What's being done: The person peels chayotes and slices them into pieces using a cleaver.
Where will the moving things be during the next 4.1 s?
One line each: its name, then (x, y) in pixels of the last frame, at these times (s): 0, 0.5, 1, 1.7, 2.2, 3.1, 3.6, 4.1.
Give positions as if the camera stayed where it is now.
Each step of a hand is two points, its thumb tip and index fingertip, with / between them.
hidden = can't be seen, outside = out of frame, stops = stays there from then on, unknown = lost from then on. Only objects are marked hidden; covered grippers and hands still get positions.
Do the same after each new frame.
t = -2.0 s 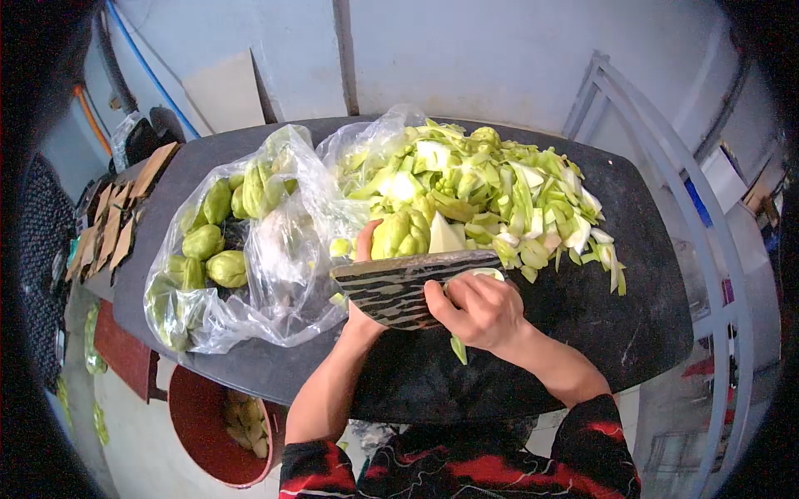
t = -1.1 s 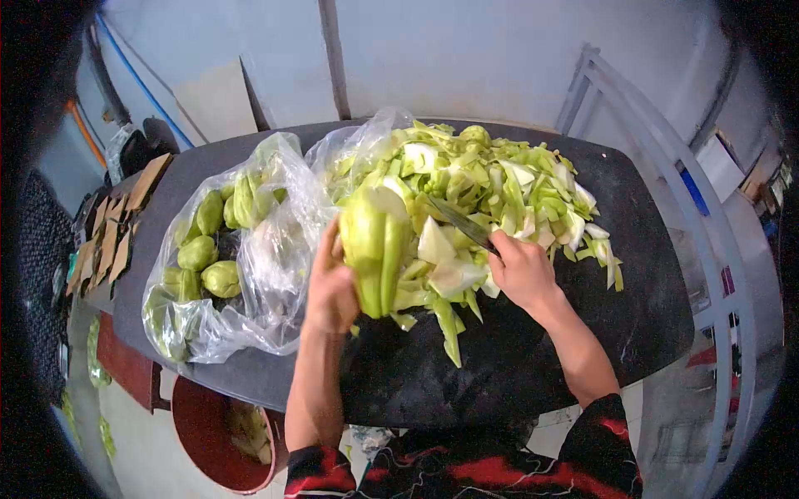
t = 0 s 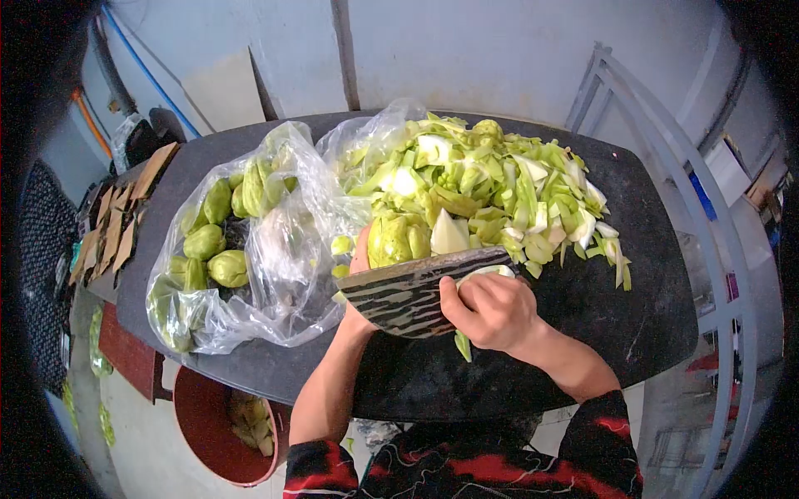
large green chayote: (398, 243) (406, 259) (419, 265) (393, 230) (381, 242) (380, 255) (386, 253) (404, 253)
cleaver with striped dark blade: (412, 294) (462, 238) (451, 236) (473, 221) (438, 274) (432, 274) (437, 276) (434, 282)
left hand: (420, 269)/(389, 223) (432, 294)/(409, 232) (444, 304)/(421, 232) (331, 234)/(371, 191) (355, 230)/(386, 221) (359, 236)/(395, 228) (361, 242)/(394, 231) (372, 259)/(389, 237)
right hand: (457, 300)/(450, 290) (492, 262)/(493, 247) (488, 269)/(490, 253) (506, 251)/(512, 244) (474, 285)/(472, 270) (466, 278)/(464, 270) (471, 286)/(466, 273) (473, 287)/(469, 277)

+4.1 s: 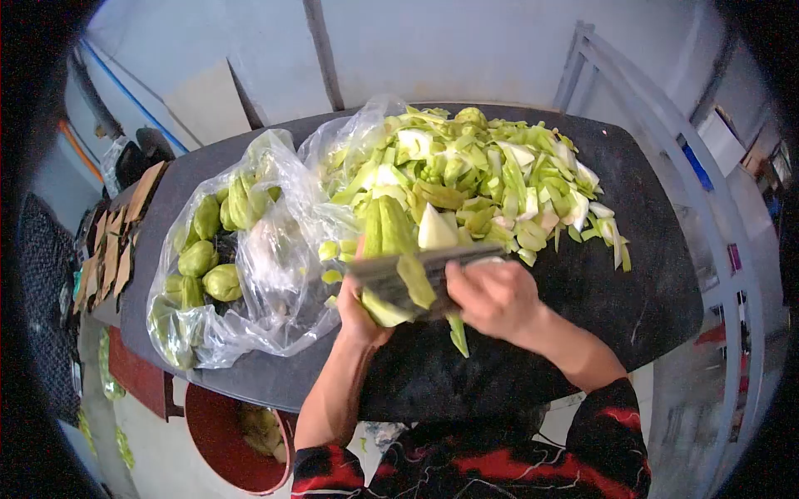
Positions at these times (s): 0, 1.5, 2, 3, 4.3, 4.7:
large green chayote: (388, 253) (373, 253) (367, 266) (390, 265) stops
cleaver with striped dark blade: (418, 282) (401, 308) (414, 271) (448, 210) (432, 232) (454, 203)
left hand: (355, 264)/(373, 238) (332, 252)/(386, 230) (331, 257)/(374, 234) (347, 263)/(398, 238) (343, 269)/(389, 239) (346, 266)/(392, 231)
right hand: (459, 284)/(454, 274) (445, 304)/(441, 295) (448, 275)/(447, 267) (484, 228)/(482, 221) (466, 248)/(464, 240) (486, 225)/(487, 219)

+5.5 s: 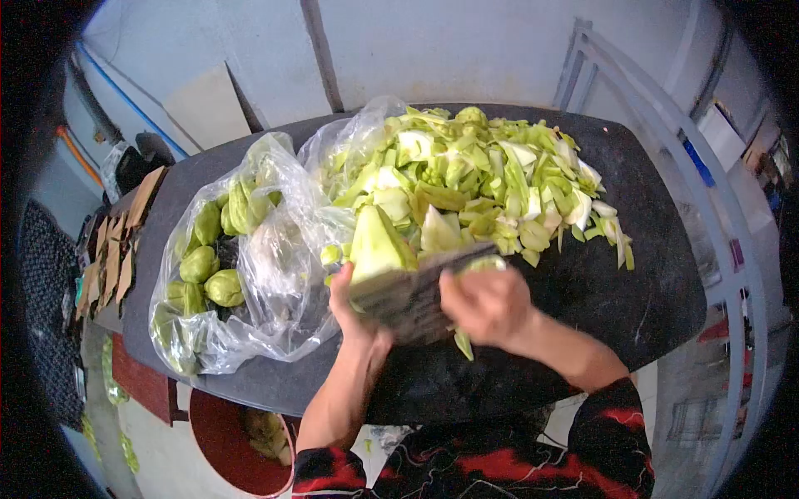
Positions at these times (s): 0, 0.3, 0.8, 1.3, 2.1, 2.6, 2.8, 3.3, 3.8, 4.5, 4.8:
large green chayote: (380, 256) (382, 254) (388, 273) (374, 253) (380, 256) (395, 276) (382, 270) (377, 265) (376, 256) (381, 272) (369, 264)
cleaver with striped dark blade: (415, 297) (418, 297) (440, 214) (422, 279) (413, 299) (443, 208) (435, 226) (404, 324) (411, 302) (434, 230) (412, 309)
left hand: (342, 266)/(378, 243) (343, 267)/(382, 245) (346, 276)/(388, 245) (336, 258)/(377, 230) (340, 266)/(383, 243) (347, 272)/(406, 251) (338, 258)/(385, 236) (331, 260)/(391, 242) (340, 266)/(390, 243) (330, 271)/(394, 243) (320, 258)/(381, 239)
right hand: (455, 286)/(453, 278) (463, 300)/(455, 288) (482, 237)/(480, 229) (466, 287)/(464, 275) (458, 294)/(454, 283) (478, 237)/(481, 228) (475, 254)/(479, 244) (443, 321)/(443, 314) (456, 305)/(452, 293) (474, 251)/(477, 248) (454, 312)/(453, 302)

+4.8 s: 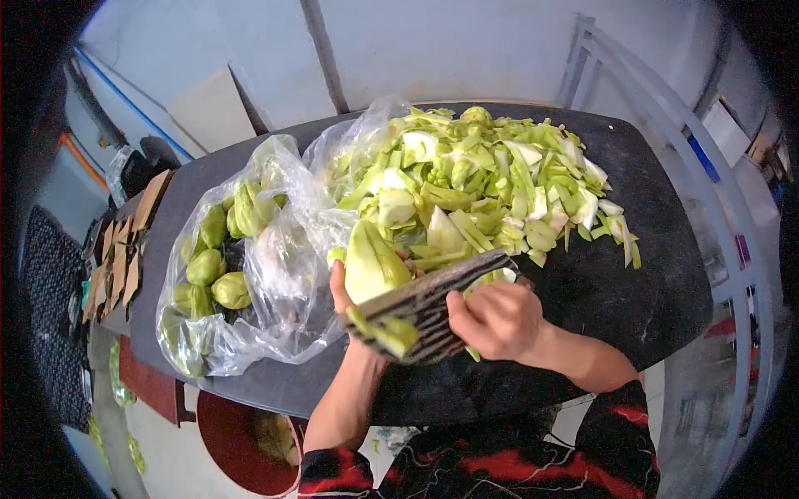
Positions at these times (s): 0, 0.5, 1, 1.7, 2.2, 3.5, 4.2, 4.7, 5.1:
large green chayote: (375, 267) (373, 277) (387, 282) (388, 265) (388, 265) (378, 272) (385, 281) (390, 287) (382, 275)
cleaver with striped dark blade: (418, 312) (439, 257) (430, 260) (424, 292) (423, 295) (410, 330) (433, 258) (432, 255) (455, 227)
left hand: (325, 261)/(387, 241) (331, 268)/(374, 241) (350, 283)/(395, 254) (349, 288)/(396, 256) (343, 297)/(391, 258) (335, 268)/(394, 240) (350, 284)/(389, 243) (350, 280)/(391, 246) (337, 270)/(388, 235)
right hand: (460, 315)/(459, 304) (471, 274)/(468, 264) (464, 274)/(464, 267) (470, 301)/(465, 287) (467, 298)/(462, 286) (448, 326)/(448, 319) (465, 269)/(468, 261) (463, 265)/(464, 256) (492, 251)/(492, 240)

